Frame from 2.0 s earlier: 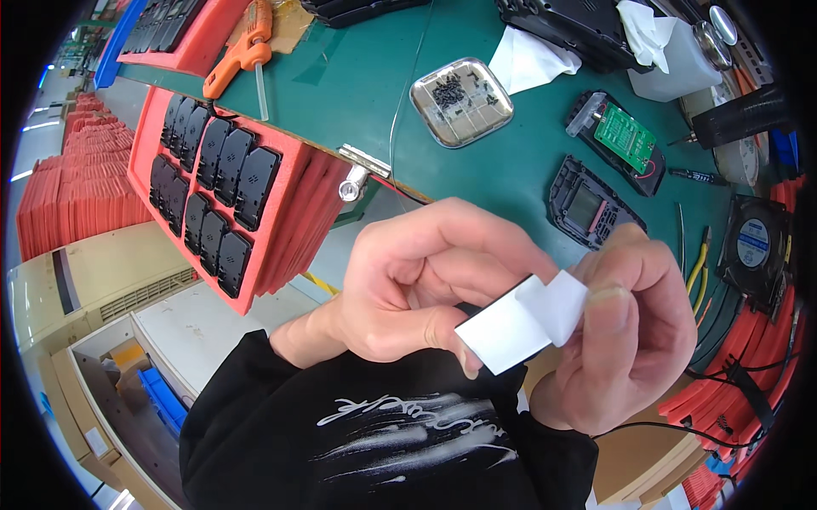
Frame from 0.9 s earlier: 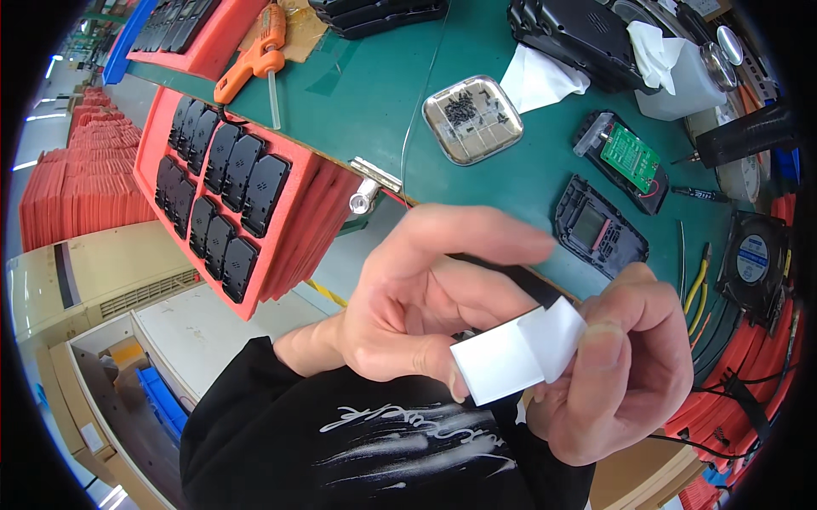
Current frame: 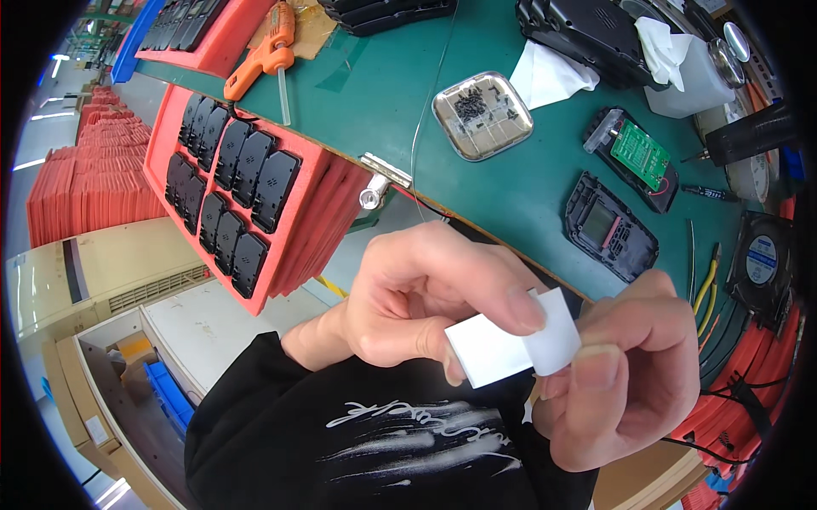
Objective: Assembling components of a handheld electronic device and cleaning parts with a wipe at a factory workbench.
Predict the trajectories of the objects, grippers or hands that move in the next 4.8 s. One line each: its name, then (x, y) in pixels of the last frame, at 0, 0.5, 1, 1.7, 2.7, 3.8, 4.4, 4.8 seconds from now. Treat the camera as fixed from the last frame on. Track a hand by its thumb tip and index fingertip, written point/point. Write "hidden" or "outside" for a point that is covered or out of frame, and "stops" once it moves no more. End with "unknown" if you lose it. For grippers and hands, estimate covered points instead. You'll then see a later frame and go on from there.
small white rectangular panel with film flap: (500, 344) (503, 322) (497, 309) (514, 304) (526, 318) (511, 315) (502, 315) (515, 326)
left hand: (428, 391)/(508, 308) (470, 387)/(541, 247) (469, 398)/(503, 154) (495, 384)/(516, 167) (510, 347)/(531, 225) (504, 384)/(532, 330) (510, 357)/(525, 310) (527, 352)/(528, 318)
right hand: (598, 351)/(587, 335) (529, 419)/(618, 344) (461, 370)/(556, 325) (489, 364)/(577, 309) (573, 302)/(588, 293) (589, 311)/(582, 286) outside/(561, 436) (464, 503)/(546, 431)

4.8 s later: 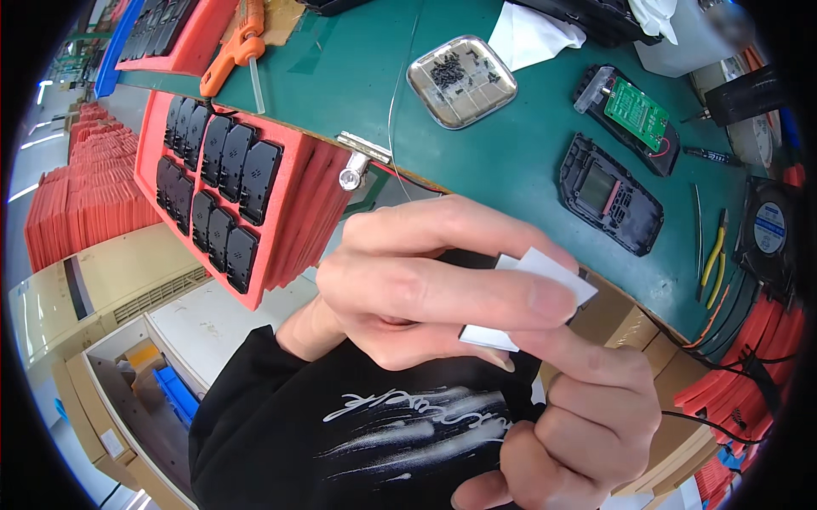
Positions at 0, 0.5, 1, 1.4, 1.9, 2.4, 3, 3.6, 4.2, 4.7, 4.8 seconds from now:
small white rectangular panel with film flap: (503, 306) (508, 300) (468, 278) (455, 315) (463, 318) (473, 312) (478, 311) (484, 305) (483, 301) (488, 303) (492, 303)
left hand: (519, 335)/(516, 297) (508, 309)/(515, 283) (469, 312)/(494, 236) (458, 357)/(485, 283) (464, 361)/(477, 305) (468, 341)/(496, 302) (462, 328)/(507, 298) (479, 358)/(526, 285) (478, 318)/(517, 277) (485, 318)/(516, 271) (487, 320)/(523, 279)
right hand: (454, 504)/(545, 423) (457, 486)/(545, 421) outside/(562, 445) outside/(553, 453) outside/(541, 456) (423, 478)/(526, 434) (431, 470)/(531, 434) (432, 478)/(533, 431) (430, 481)/(528, 425) (431, 476)/(528, 422) (434, 482)/(532, 421)

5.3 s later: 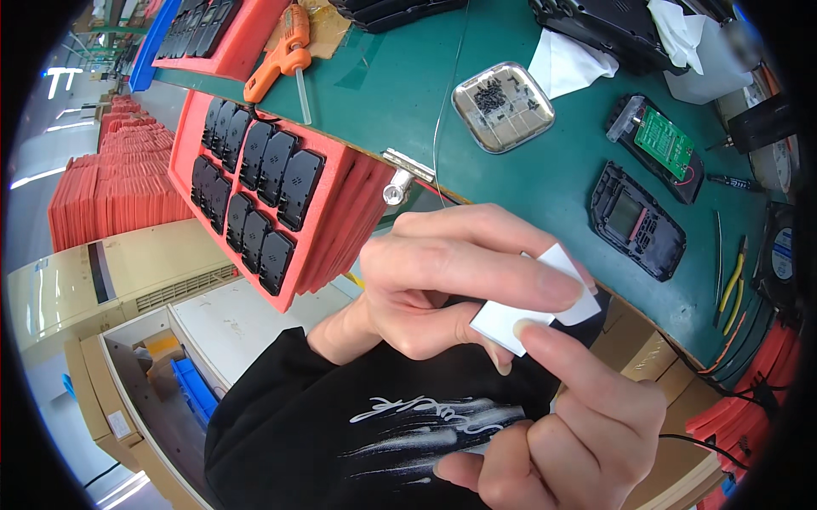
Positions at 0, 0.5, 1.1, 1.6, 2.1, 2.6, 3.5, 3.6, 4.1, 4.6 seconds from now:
small white rectangular panel with film flap: (520, 311) (514, 297) (523, 270) (466, 251) (384, 152) (367, 102) (453, 78) (442, 75) (442, 70) (422, 73)
left hand: (521, 348)/(559, 293) (476, 330)/(536, 273) (530, 307)/(547, 233) (491, 328)/(472, 198) (450, 282)/(368, 67) (431, 211)/(342, 30) (487, 258)/(427, 1) (494, 222)/outside (502, 214)/outside (490, 237)/outside
right hand: (464, 469)/(551, 429) (586, 333)/(617, 312) (569, 301)/(562, 279) (721, 167)/(690, 154) unknown

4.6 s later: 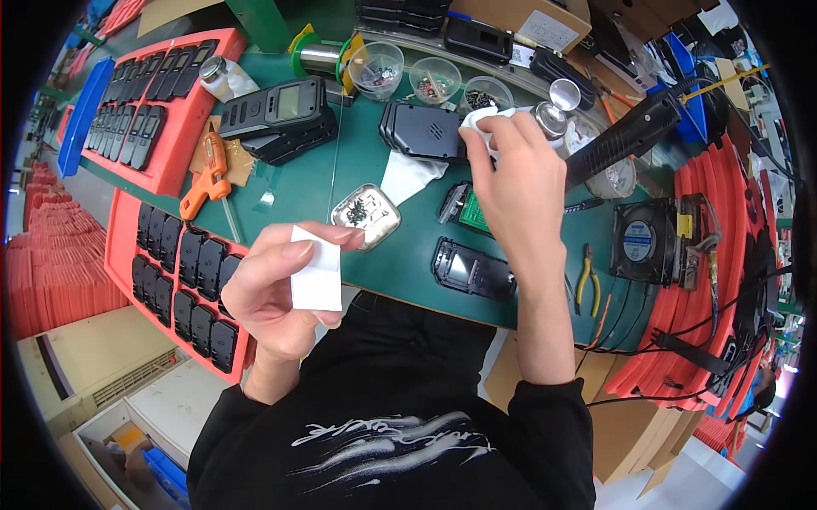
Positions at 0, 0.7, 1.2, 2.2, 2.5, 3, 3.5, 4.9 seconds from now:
small white rectangular panel with film flap: (315, 272) (329, 269) (332, 265) (351, 270) (363, 277) (362, 266) (337, 268) (327, 274)
crumpled white cleaning wipe: (480, 124) (493, 214) (479, 236) (430, 314) (401, 285) (390, 293) (434, 309) (455, 311)
left hand: (351, 321)/(300, 239) (360, 299)/(314, 236) (366, 300)/(315, 232) (386, 317)/(349, 233) (394, 295)/(373, 244) (391, 297)/(363, 225) (359, 332)/(333, 219) (350, 356)/(313, 218)
right hand: (476, 132)/(486, 131) (514, 185)/(507, 208) (600, 138)/(595, 141) (442, 341)/(425, 323) (415, 328)/(398, 301) (413, 336)/(384, 301) (451, 343)/(419, 314) (456, 355)/(443, 315)

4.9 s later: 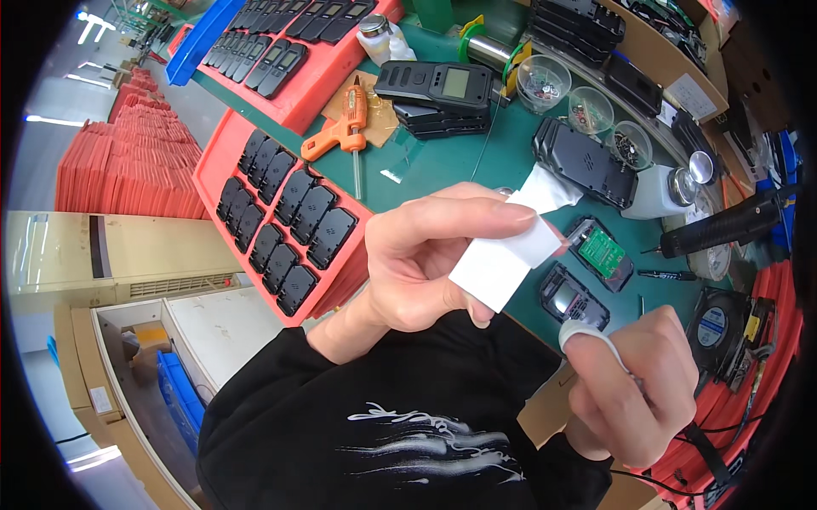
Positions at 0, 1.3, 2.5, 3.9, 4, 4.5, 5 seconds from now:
small white rectangular panel with film flap: (498, 261) (531, 280) (533, 289) (531, 280) (532, 280) (529, 279) (532, 293)
crumpled white cleaning wipe: (583, 333) (584, 287) (580, 284) (560, 297) (561, 298) (556, 295) (614, 306)
left hand: (480, 346)/(507, 205) (530, 320)/(558, 197) (526, 328)/(567, 221) (531, 309)/(552, 207) (532, 308)/(556, 209) (524, 302)/(551, 208) (524, 337)/(562, 227)
right hand: (564, 373)/(581, 333) (514, 359)/(599, 275) (531, 332)/(586, 271) (539, 326)/(559, 300) (539, 329)/(562, 300) (534, 319)/(555, 300) (593, 293)/(607, 287)

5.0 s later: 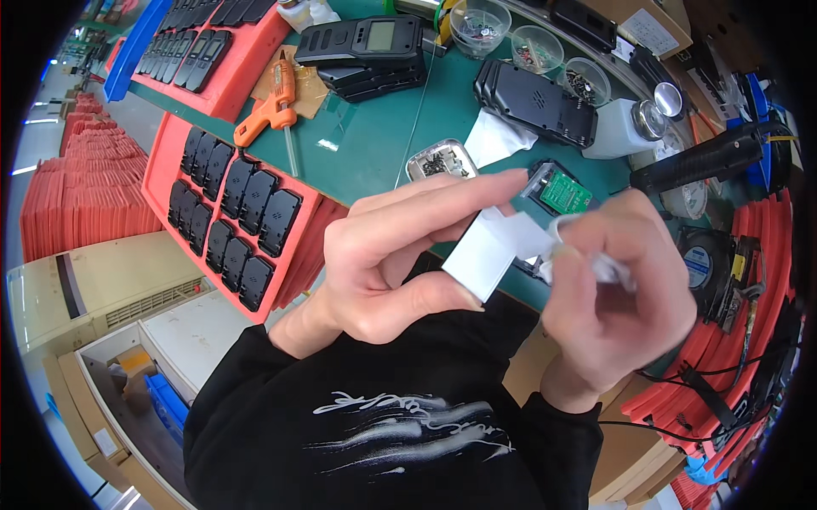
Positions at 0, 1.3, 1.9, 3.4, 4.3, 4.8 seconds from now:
small white rectangular panel with film flap: (484, 254) (488, 274) (480, 295) (491, 277) (486, 262) (485, 259)
crumpled white cleaning wipe: (587, 259) (580, 247) (564, 252) (560, 254) (535, 235) (565, 240)
left hand: (484, 306)/(510, 171) (470, 341)/(502, 218) (455, 334)/(505, 260) (483, 238)/(481, 236) (485, 230)/(483, 234) (480, 225)/(482, 224)
right hand: (559, 245)/(575, 237) (552, 240)/(547, 236) (542, 245)/(535, 244) (550, 234)/(538, 247) (524, 295)/(524, 245) (543, 301)/(557, 241)

